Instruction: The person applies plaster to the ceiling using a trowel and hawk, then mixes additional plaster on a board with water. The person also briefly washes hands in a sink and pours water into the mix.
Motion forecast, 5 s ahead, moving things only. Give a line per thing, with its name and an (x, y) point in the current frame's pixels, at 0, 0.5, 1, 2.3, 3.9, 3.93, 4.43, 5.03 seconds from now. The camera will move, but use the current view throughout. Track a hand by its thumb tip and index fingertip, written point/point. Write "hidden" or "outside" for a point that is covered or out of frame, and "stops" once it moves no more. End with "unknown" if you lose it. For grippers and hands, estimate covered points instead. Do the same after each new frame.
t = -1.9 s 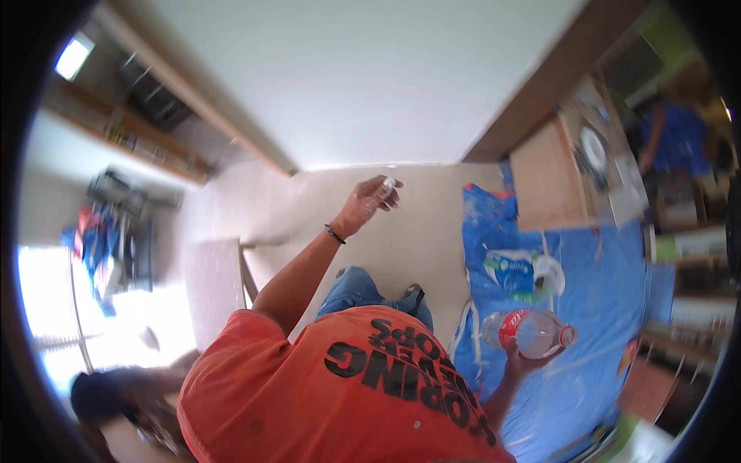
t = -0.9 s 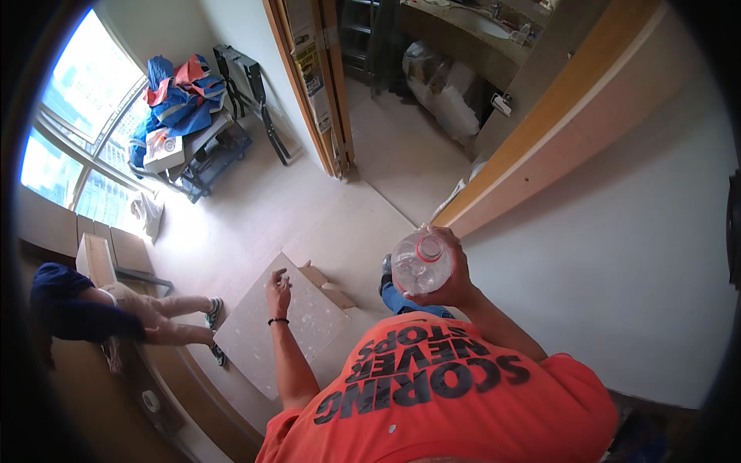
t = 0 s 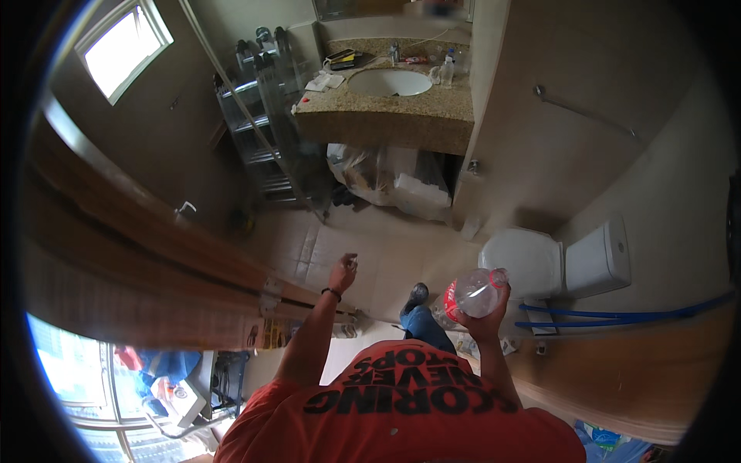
clear plastic Coca-Cola bottle with red label: (470, 296) (492, 196) (468, 180) (433, 167) (431, 176) (431, 176) (432, 170) (432, 179)
left hand: (354, 264)/(354, 259) (383, 117)/(387, 122) (391, 50)/(397, 54) (403, 90)/(404, 90) (398, 90)/(401, 91) stops
right hand: (454, 311)/(491, 275) (477, 199)/(518, 190) (463, 170)/(502, 190) (432, 155)/(469, 172) (428, 164)/(463, 183) (428, 165)/(464, 184) (428, 159)/(462, 178) (428, 169)/(463, 187)

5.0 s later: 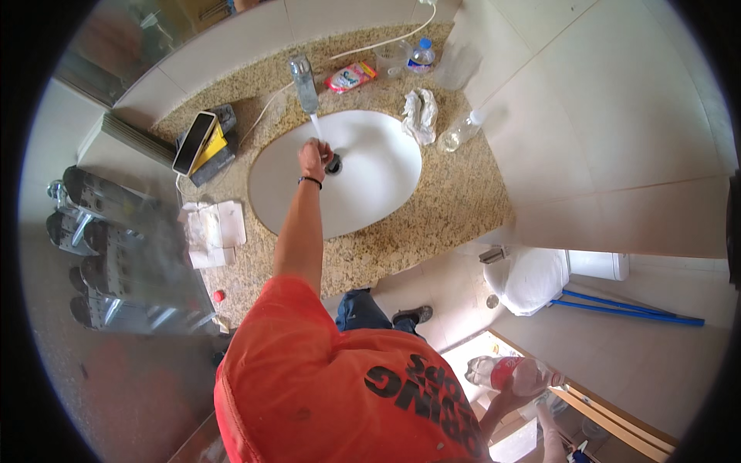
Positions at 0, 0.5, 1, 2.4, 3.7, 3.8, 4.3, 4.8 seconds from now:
clear plastic Coca-Cola bottle with red label: (511, 374) (507, 372) (503, 368) (507, 456) (593, 438) (614, 408) (655, 329) (665, 293)
left hand: (317, 141)/(321, 145) (328, 150)/(328, 146) (330, 82)/(324, 69) (516, 294)/(535, 278) (582, 444)/(599, 431) (605, 414)/(621, 399) (647, 337)/(659, 322) (658, 301)/(667, 288)
right hand: (508, 373)/(548, 378) (506, 372)/(542, 375) (501, 368)/(538, 371) (507, 448)/outside (575, 461)/outside (579, 449)/(577, 451) (558, 411)/(554, 410) (598, 384)/(595, 384)

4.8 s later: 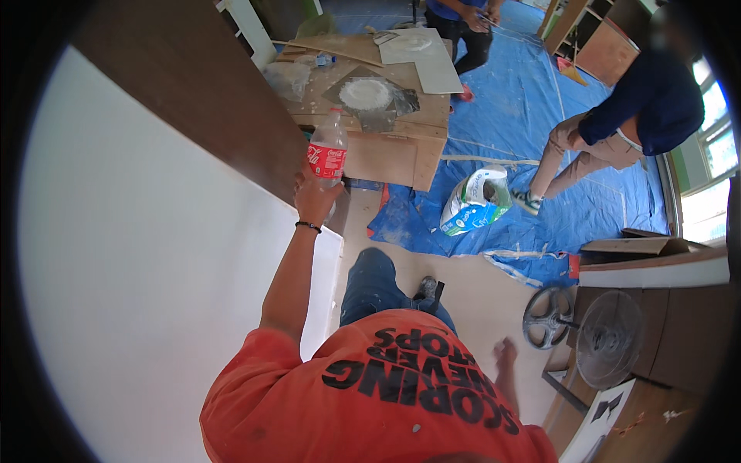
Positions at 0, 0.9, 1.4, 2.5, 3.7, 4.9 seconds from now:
clear plastic Coca-Cola bottle with red label: (326, 156) (346, 128) stops
left hand: (338, 186)/(303, 155) (350, 146)/(328, 120) (354, 148)/(330, 122) (349, 146)/(328, 116) stops
right hand: (507, 337)/(505, 337) (461, 151)/(466, 154) (456, 127)/(458, 129) (452, 129)/(454, 130) stops

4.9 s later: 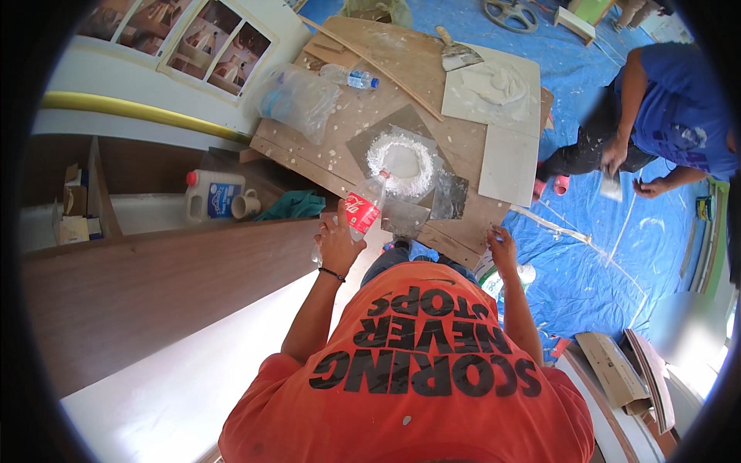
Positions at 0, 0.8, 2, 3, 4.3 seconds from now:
clear plastic Coca-Cola bottle with red label: (359, 212) (354, 191) (327, 95) stops
dark rectangular metal scraper: (449, 197) (445, 197) (470, 221) (484, 238) (484, 256)
light gray metal scraper: (405, 219) (405, 219) (401, 217) (367, 153) (400, 130)
left hand: (360, 244)/(340, 201) (366, 220)/(330, 187) (391, 226)/(380, 228) (371, 160)/(366, 152) (396, 142)/(406, 135)
right hand: (488, 233)/(493, 226) (455, 209)/(457, 176) (488, 225)/(491, 219) (504, 242)/(506, 238) (501, 264)/(503, 262)

